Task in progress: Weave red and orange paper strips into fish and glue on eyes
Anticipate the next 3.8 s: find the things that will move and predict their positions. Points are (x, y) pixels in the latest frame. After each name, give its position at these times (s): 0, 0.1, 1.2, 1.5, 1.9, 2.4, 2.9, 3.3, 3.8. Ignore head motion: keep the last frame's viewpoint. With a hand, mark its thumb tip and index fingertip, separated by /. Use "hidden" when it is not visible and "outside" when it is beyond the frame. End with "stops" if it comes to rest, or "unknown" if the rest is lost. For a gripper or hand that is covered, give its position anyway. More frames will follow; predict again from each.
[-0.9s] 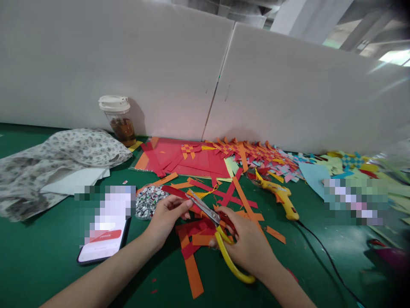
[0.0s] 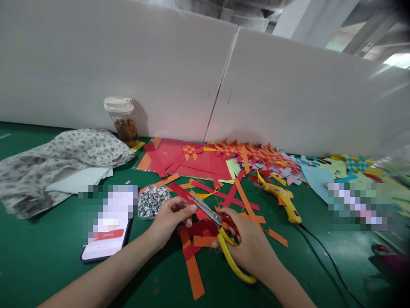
left hand: (196, 206)/(193, 211) (197, 207)/(193, 211) (199, 210)/(197, 213) (200, 212)/(196, 215) (202, 215)/(197, 219) (202, 213)/(197, 216) (202, 215)/(198, 218) stops

